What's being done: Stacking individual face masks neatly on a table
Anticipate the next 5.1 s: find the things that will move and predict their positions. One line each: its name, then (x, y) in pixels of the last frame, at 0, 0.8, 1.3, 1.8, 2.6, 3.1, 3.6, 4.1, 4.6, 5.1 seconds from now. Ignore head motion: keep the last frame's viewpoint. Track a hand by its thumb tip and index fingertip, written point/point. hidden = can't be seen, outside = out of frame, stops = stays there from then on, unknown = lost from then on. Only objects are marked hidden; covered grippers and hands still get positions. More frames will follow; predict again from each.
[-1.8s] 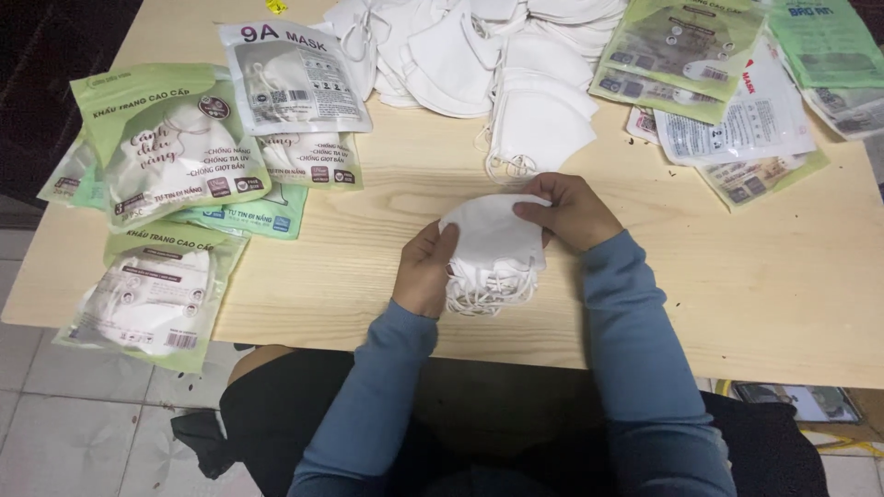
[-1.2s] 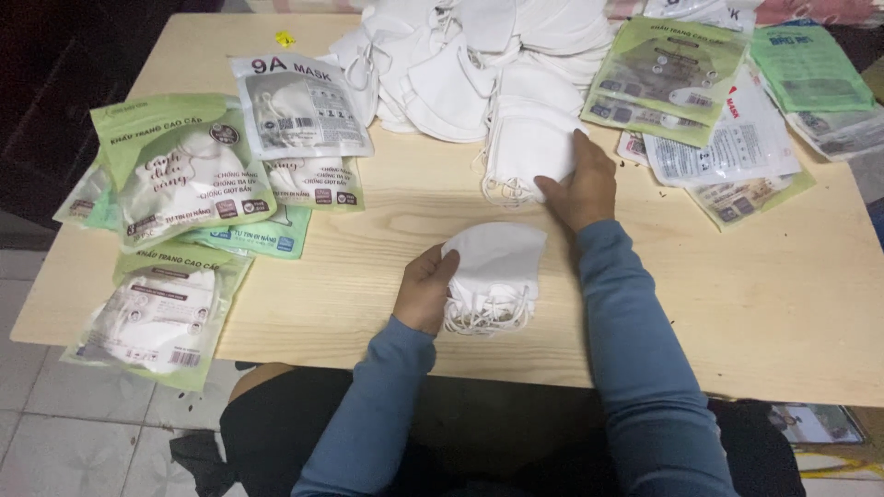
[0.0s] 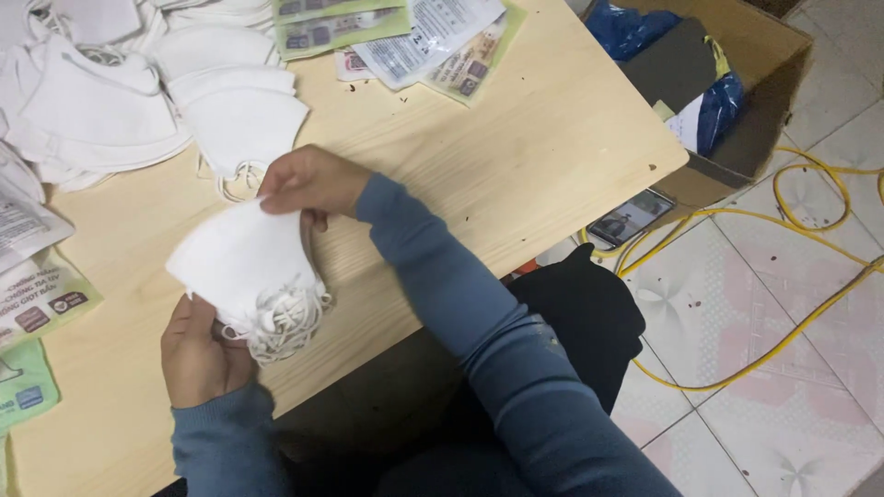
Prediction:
stack of white face masks: (260, 297) (269, 295) (279, 293) (268, 303) (287, 276) (271, 273) (243, 277) (253, 305) (210, 276) (233, 285)
white folded face mask: (246, 260) (259, 273) hidden hidden hidden hidden hidden hidden hidden hidden
white folded face mask: (249, 131) (249, 131) (238, 140) (243, 152) (328, 171) (358, 184) (305, 182) (255, 276) hidden hidden
white folded face mask: hidden hidden hidden hidden hidden hidden hidden (343, 168) (340, 184) (351, 186)
left hand: (206, 288)/(212, 269) (207, 290)/(219, 276) (214, 289)/(223, 271) (202, 302)/(212, 278) (234, 282)/(233, 270) (216, 267)/(214, 255) (174, 267)/(186, 251) (189, 271)/(201, 255) (132, 280)/(146, 260) (176, 284)/(142, 244)
right hand: (263, 207)/(264, 206) (267, 209)/(269, 205) (267, 130)/(271, 115) (271, 122)/(272, 102) (348, 138)/(344, 128) (381, 152)/(373, 142) (334, 140)/(334, 125) (277, 229)/(276, 214) (348, 179)/(365, 124) (367, 159)/(372, 143)

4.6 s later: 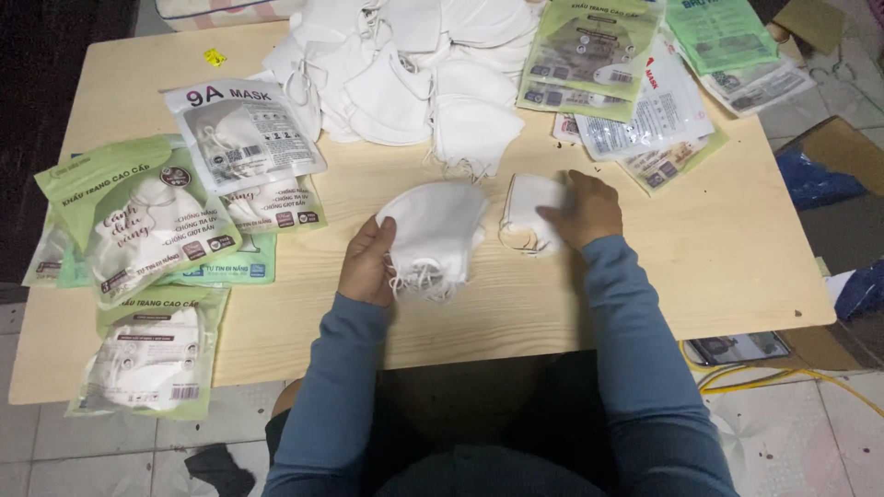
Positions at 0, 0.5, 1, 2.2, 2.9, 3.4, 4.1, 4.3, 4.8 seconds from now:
stack of white face masks: (431, 239) (445, 251) (424, 253) (381, 254) (400, 256) (397, 265) (384, 263) (398, 231) (435, 167)
stack of white face masks: hidden hidden hidden hidden hidden hidden (346, 200) (354, 198) (377, 218)
white folded face mask: (533, 210) (532, 213) (505, 225) (436, 232) hidden hidden hidden hidden hidden
white folded face mask: (477, 134) (477, 134) (477, 134) (477, 134) (473, 138) (463, 223) hidden hidden hidden
left hand: (389, 220)/(396, 209) (411, 235)/(405, 199) (408, 222)/(424, 223) (401, 218)/(416, 211) (411, 225)/(423, 221) (403, 224)/(421, 221) (294, 201)/(310, 191) (303, 212)/(313, 200) (332, 207)/(343, 196)
right hand: (540, 208)/(569, 173) (554, 198)/(562, 187) (525, 196)/(534, 182) (473, 179)/(476, 173) (500, 132)/(508, 121) (485, 205)/(491, 202) (423, 264)/(439, 210) (438, 228)/(457, 180) (485, 170)/(493, 122)

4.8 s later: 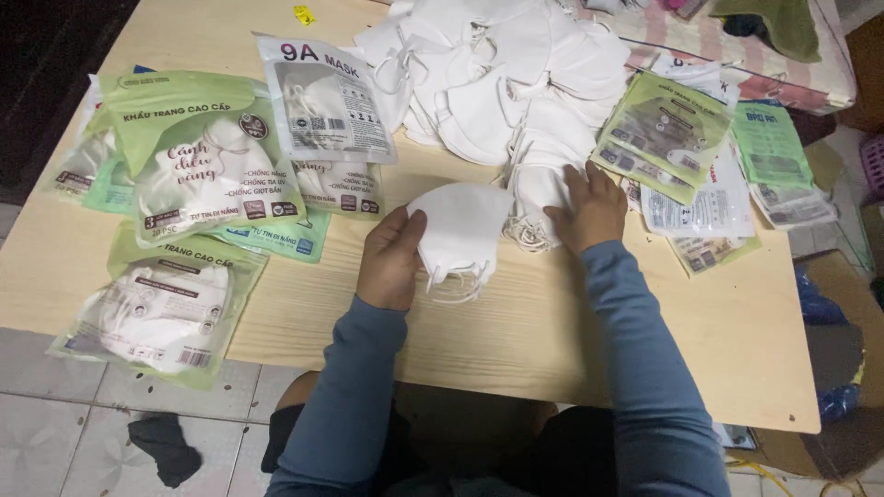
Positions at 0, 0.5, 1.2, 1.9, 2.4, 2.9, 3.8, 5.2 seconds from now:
stack of white face masks: (540, 202) (577, 196) (577, 196) (577, 196) (577, 196) (577, 196) (577, 196) hidden
stack of white face masks: (460, 232) (475, 252) (486, 289) (500, 282) (485, 267) (493, 289) (505, 281) (492, 274)
white folded face mask: hidden (588, 215) (507, 274) hidden hidden hidden hidden hidden
white folded face mask: hidden hidden (564, 202) (546, 206) (565, 221) (507, 274) hidden hidden
white folded face mask: hidden hidden hidden hidden hidden (559, 200) (544, 200) (501, 270)
left hand: (421, 209)/(430, 200) (455, 229)/(464, 219) (484, 249)/(493, 240) (477, 248)/(485, 245) (466, 235)/(473, 225) (481, 249)/(488, 235) (482, 247)/(487, 237) (469, 257)/(470, 224)
right hand: (548, 210)/(569, 168) (610, 214)/(611, 208) (515, 252)/(520, 257) (552, 221)/(581, 187) (597, 217)/(606, 217) (523, 262)/(529, 255) (565, 210)/(581, 192) (547, 210)/(567, 187)

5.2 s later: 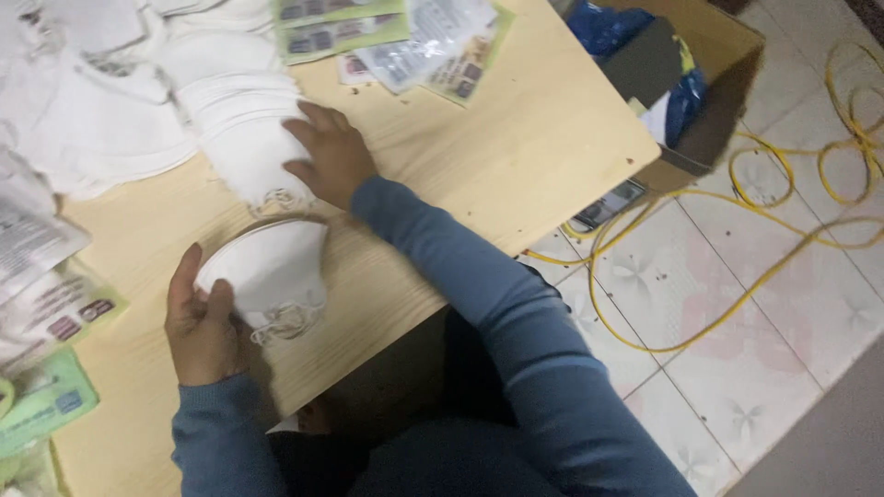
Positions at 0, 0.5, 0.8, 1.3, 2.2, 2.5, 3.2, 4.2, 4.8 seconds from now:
stack of white face masks: (271, 276) (278, 286) (269, 287) (260, 292) (245, 309) (250, 297) (276, 296) (261, 304) (260, 311)
white folded face mask: (261, 163) (256, 170) (252, 153) (300, 189) (234, 276) (242, 282) hidden hidden hidden
white folded face mask: hidden hidden hidden hidden (296, 173) (296, 173) (293, 198) (247, 284) (244, 292)
left hand: (226, 285)/(195, 254) (249, 296)/(247, 274) (237, 290)/(233, 275) (218, 295)/(216, 282) (124, 310)/(191, 289) (190, 297)/(206, 290) (224, 292)/(226, 287) (183, 290)/(207, 293) (199, 286)/(210, 284)
right hand: (286, 161)/(283, 122) (288, 156)/(291, 137) (287, 135)/(288, 116) (330, 163)/(330, 143) (267, 230)/(271, 230) (268, 228)/(274, 225) (314, 189)/(304, 141) (258, 236)/(257, 229) (252, 249)/(252, 242)

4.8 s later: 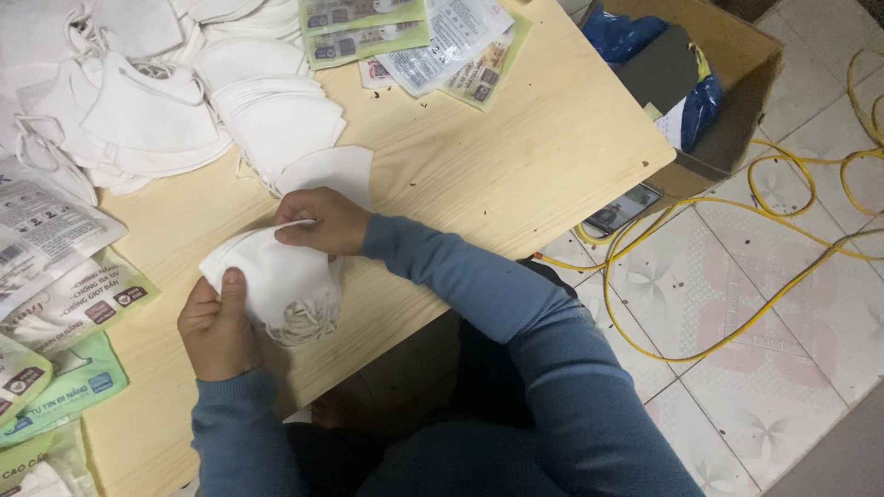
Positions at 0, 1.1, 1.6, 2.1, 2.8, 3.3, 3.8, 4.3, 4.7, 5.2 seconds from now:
stack of white face masks: (283, 293) (276, 279) (276, 280) (287, 291) (286, 280) (280, 278) (267, 282) (281, 289) (296, 279) (303, 280)
white folded face mask: (329, 173) (321, 185) (319, 171) (279, 255) hidden hidden hidden hidden hidden hidden
white folded face mask: (287, 131) (287, 131) (287, 131) (287, 131) (288, 137) (291, 140) (330, 169) (278, 266) hidden hidden
white folded face mask: hidden hidden hidden hidden hidden hidden hidden (343, 168) (333, 184) (348, 183)
left hand: (229, 266)/(239, 265) (217, 265)/(225, 258) (209, 276)/(222, 267) (214, 267)/(236, 258) (226, 268)/(242, 257) (225, 271)/(235, 254) (206, 275)/(220, 260) (214, 266)/(238, 255) (240, 270)/(250, 257) (257, 270)/(268, 261)
right hand: (277, 235)/(278, 230) (339, 177)/(341, 122) (338, 143)/(337, 135) (302, 215)/(305, 213) (314, 149)/(315, 88) (322, 116)/(320, 103) (356, 132)/(360, 123) (308, 228)/(311, 221) (332, 180)/(342, 138) (361, 153)/(358, 138)

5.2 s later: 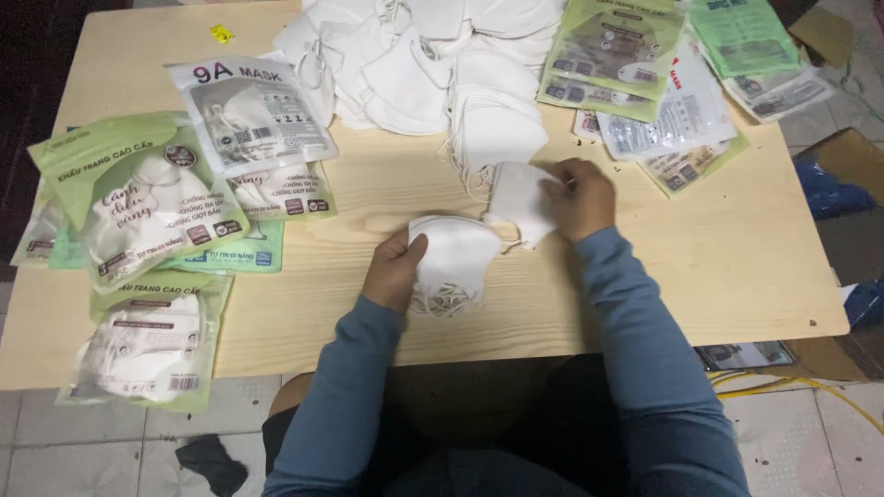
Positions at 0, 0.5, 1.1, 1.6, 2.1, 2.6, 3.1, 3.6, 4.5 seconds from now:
white folded face mask: (524, 200) (524, 227) (469, 254) (485, 247) (466, 252) hidden hidden hidden hidden
white folded face mask: (500, 135) (500, 135) (500, 135) (500, 135) (500, 135) (496, 140) (505, 168) (467, 237) (490, 228)
left hand: (424, 233)/(433, 230) (429, 231)/(438, 233) (429, 223)/(447, 232) (422, 217)/(434, 222) (433, 229)/(435, 214) (430, 255)/(421, 207) (425, 243)/(441, 232) (422, 228)/(433, 239) (404, 223)/(416, 216)
right hand: (549, 182)/(554, 169) (539, 196)/(544, 187) (483, 225)/(489, 216) (494, 214)/(498, 205) (495, 199)/(501, 194) (507, 163)/(535, 119) (547, 159)/(555, 140) (497, 226)/(497, 214) (517, 213)/(524, 202)

